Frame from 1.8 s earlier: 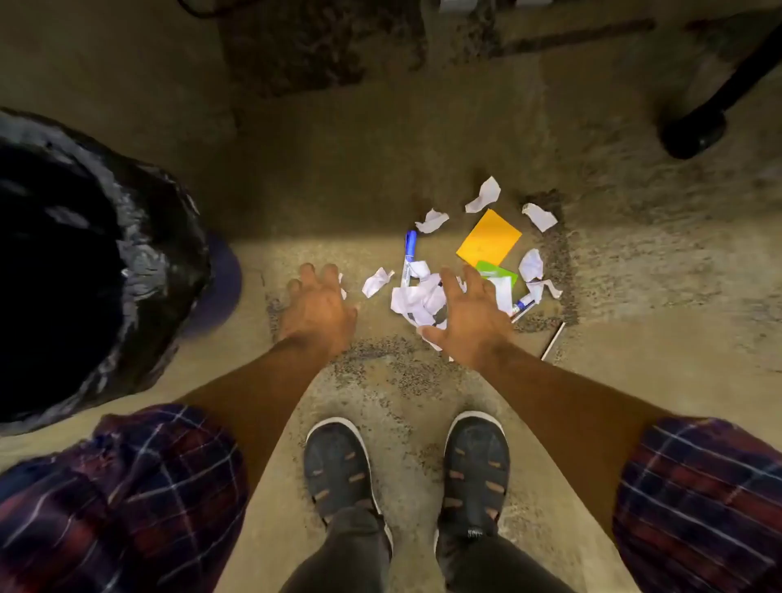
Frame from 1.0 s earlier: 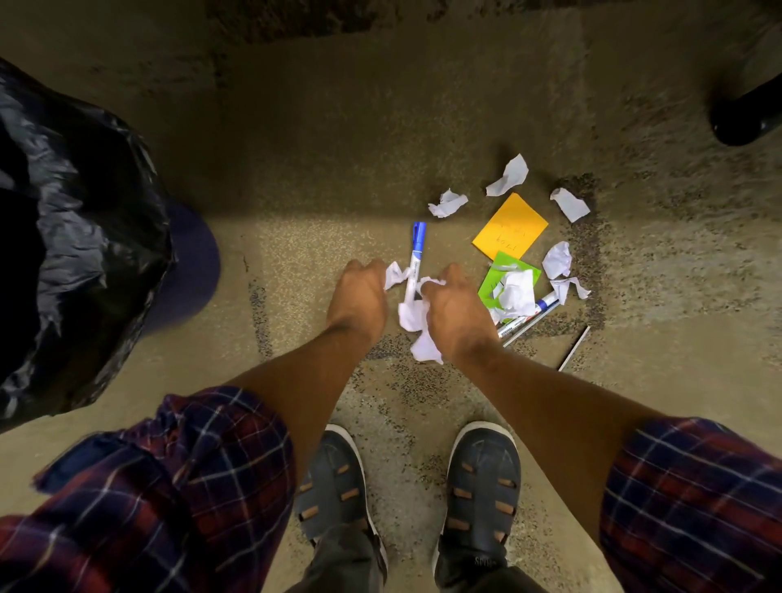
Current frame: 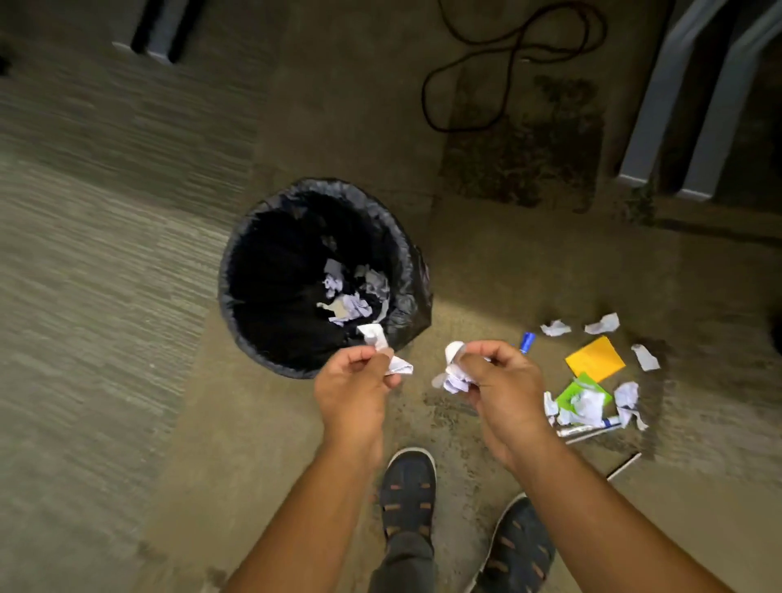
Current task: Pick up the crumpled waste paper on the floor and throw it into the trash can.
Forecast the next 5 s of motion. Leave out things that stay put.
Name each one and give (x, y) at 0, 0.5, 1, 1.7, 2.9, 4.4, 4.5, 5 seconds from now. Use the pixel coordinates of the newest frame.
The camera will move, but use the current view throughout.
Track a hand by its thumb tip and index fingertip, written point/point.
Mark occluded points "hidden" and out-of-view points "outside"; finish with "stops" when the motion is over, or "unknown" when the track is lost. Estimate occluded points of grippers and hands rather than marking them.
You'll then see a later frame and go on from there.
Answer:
crumpled white paper: (380, 345) (280, 298) hidden hidden hidden hidden hidden hidden
bunch of crumpled white paper: (456, 369) (342, 292) hidden hidden hidden hidden hidden hidden
bunch of crumpled white paper: (516, 411) (516, 411) (516, 411) (516, 411) (506, 401) (333, 313) stops
bunch of crumpled white paper: (588, 405) (588, 405) (588, 405) (588, 405) (527, 405) (349, 299) (349, 299) hidden
left hand: (388, 355)/(380, 354) (296, 315)/(290, 317) (354, 300)/(353, 293) (520, 411)/(515, 388) (504, 407)/(502, 402) (301, 302)/(302, 301) (306, 305)/(307, 300) (450, 326)/(452, 314)
right hand: (455, 363)/(460, 357) (356, 287)/(353, 281) (432, 313)/(430, 303) (556, 430)/(583, 409) (545, 415)/(539, 408) (358, 286)/(361, 275) (373, 289)/(373, 277) (539, 338)/(537, 326)

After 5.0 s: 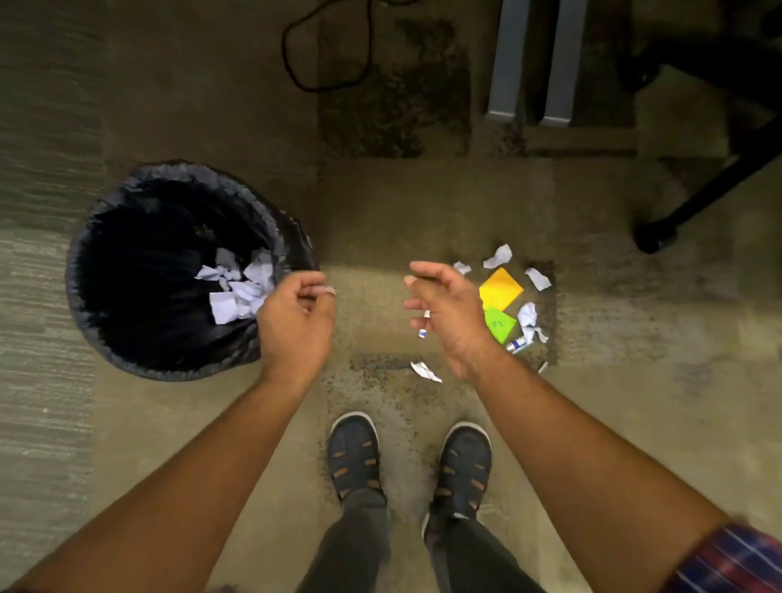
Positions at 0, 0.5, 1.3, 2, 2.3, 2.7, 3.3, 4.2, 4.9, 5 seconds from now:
bunch of crumpled white paper: (447, 320) (447, 320) (447, 320) (454, 327) (455, 331) (453, 328) (339, 326) (180, 304) hidden hidden
bunch of crumpled white paper: (528, 319) (528, 319) (528, 319) (528, 319) (521, 314) (529, 317) (409, 300) (205, 282) hidden hidden
left hand: (325, 291)/(325, 278) (435, 354)/(435, 343) (436, 369)/(433, 371) (437, 329)/(457, 310) (435, 327)/(448, 319) (446, 329)/(454, 330) (330, 323)/(331, 323) (153, 301)/(170, 299) (398, 285)/(399, 282) (433, 283)/(430, 277)
right hand: (410, 282)/(409, 271) (530, 374)/(532, 368) (509, 420)/(518, 422) (530, 326)/(546, 309) (518, 324)/(525, 305) (528, 325)/(525, 319) (384, 309)/(391, 310) (212, 288)/(211, 276) (480, 294)/(479, 282) (521, 289)/(521, 281)

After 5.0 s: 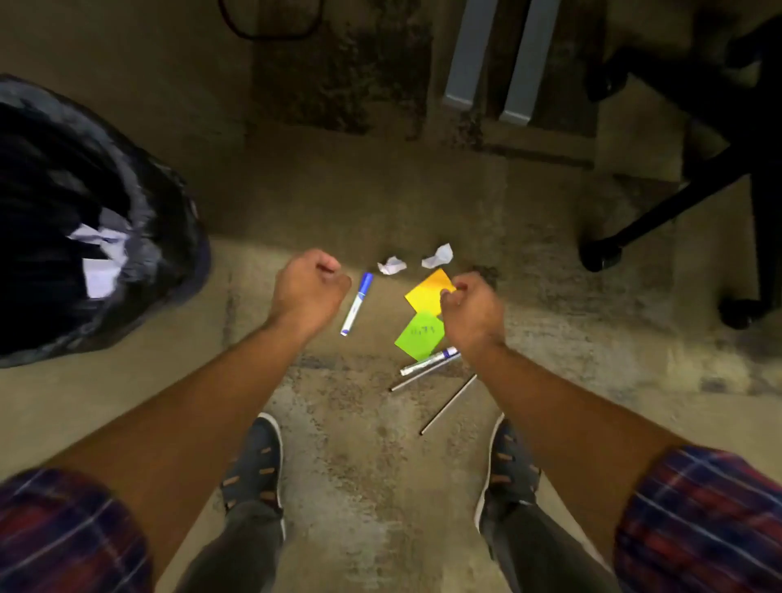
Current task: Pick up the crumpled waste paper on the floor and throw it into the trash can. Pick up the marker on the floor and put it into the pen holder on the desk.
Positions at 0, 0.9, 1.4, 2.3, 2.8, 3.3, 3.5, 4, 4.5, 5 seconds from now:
crumpled white paper: (391, 265) (400, 251) (392, 262) (375, 288) (40, 254) hidden hidden hidden hidden hidden
crumpled white paper: (439, 257) (439, 257) (444, 249) (391, 315) (89, 268) outside hidden hidden hidden hidden
crumpled white paper: (476, 282) (474, 275) (509, 261) (482, 260) (173, 208) (23, 209) hidden hidden hidden hidden
left hand: (344, 276)/(341, 269) (407, 252)/(400, 256) (451, 249)/(436, 238) (381, 292)/(378, 291) (52, 240)/(56, 234) outside outside (74, 166)/(64, 148) (351, 267)/(339, 249) (366, 304)/(353, 297)
right hand: (446, 295)/(450, 286) (468, 274)/(473, 271) (506, 262)/(505, 258) (469, 264)/(454, 261) (149, 211)/(122, 213) outside/(23, 183) (13, 187)/(49, 169) (256, 174)/(267, 162) (475, 305)/(476, 306) (433, 349)/(448, 359)

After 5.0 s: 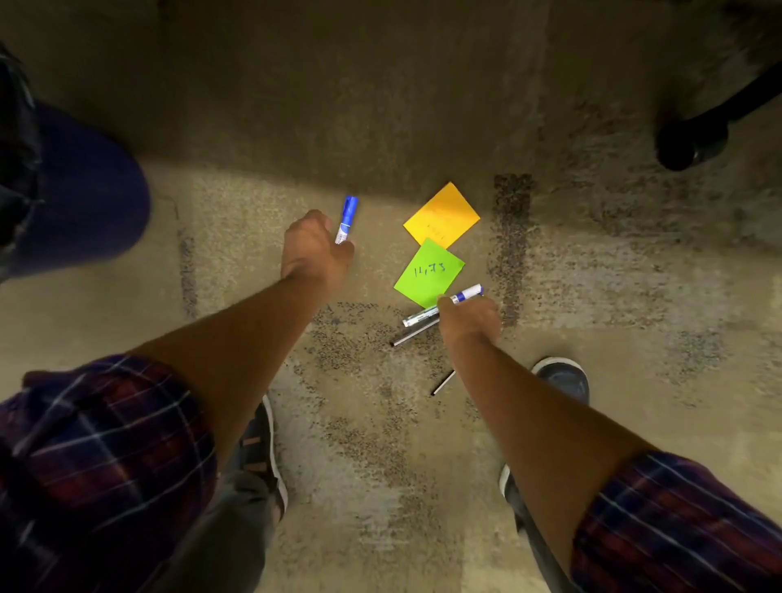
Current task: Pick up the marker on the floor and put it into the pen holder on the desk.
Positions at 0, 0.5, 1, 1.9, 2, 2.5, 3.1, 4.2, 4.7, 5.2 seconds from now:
white marker with blue cap: (345, 227) (339, 227) (318, 174) hidden hidden hidden hidden hidden hidden hidden
white marker with blue band: (442, 306) (446, 302) (411, 200) hidden hidden hidden hidden hidden hidden hidden
left hand: (349, 239)/(332, 230) (342, 252)/(334, 240) (323, 195)/(314, 184) unknown
right hand: (444, 293)/(464, 304) (447, 294)/(469, 301) (402, 197)/(422, 209) unknown

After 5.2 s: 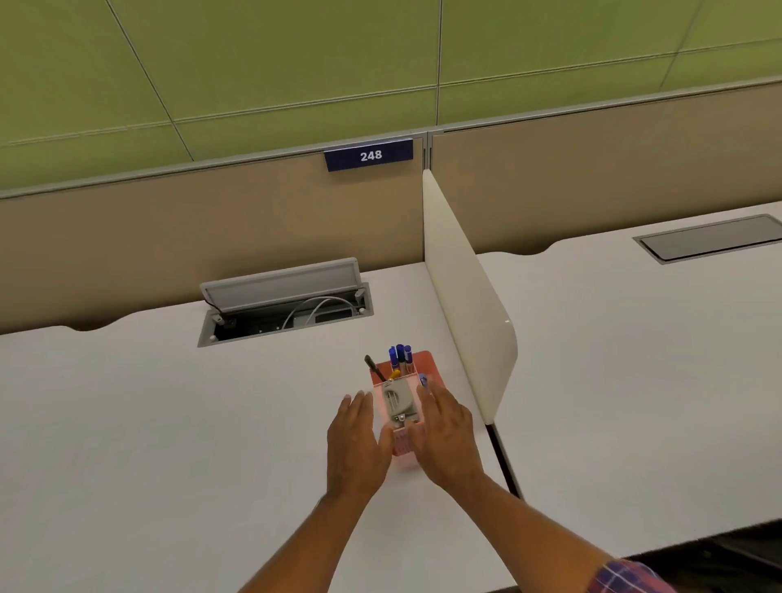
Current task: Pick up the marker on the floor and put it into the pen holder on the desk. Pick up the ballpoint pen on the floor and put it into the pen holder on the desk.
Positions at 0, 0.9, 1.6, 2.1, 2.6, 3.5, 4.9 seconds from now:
left hand: (389, 421)/(365, 392) outside outside outside outside outside outside
right hand: (403, 421)/(420, 387) outside outside outside outside outside outside

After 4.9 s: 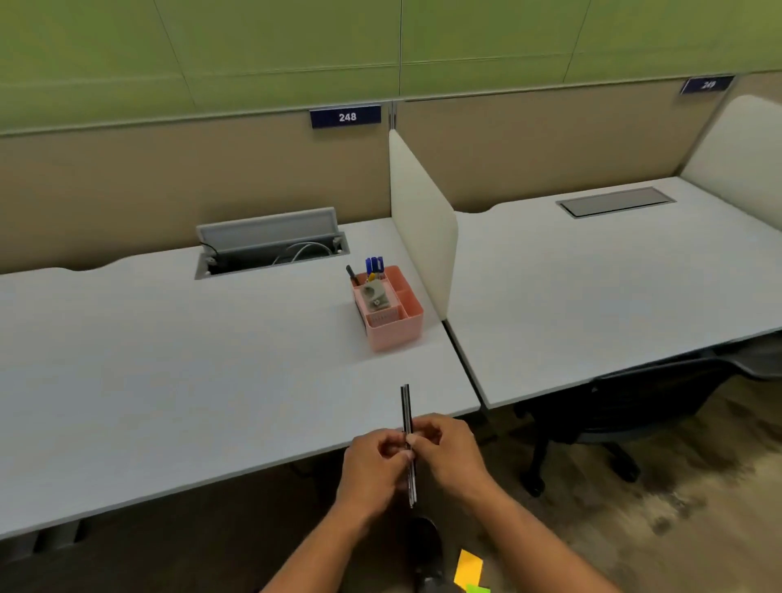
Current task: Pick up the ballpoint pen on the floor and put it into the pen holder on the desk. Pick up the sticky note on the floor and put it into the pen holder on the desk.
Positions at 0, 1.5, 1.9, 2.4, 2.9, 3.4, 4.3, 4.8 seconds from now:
thin silver ballpoint pen: (407, 445) (404, 282) (402, 285) (403, 289) (402, 294) (402, 294) hidden hidden
thin silver ballpoint pen: (412, 445) (410, 288) (406, 288) (412, 291) (411, 292) (411, 292) hidden hidden
left hand: (410, 446)/(416, 435) (401, 283)/(404, 286) (405, 285)/(403, 293) (408, 296)/(405, 301) (411, 341)/(386, 317) (421, 451)/(392, 411) (470, 571)/(446, 544) (463, 589)/(456, 581)
right hand: (410, 432)/(406, 420) (409, 282)/(406, 287) (410, 287)/(408, 297) (414, 295)/(411, 301) (418, 334)/(429, 309) (439, 442)/(456, 402) (532, 573)/(538, 548) outside

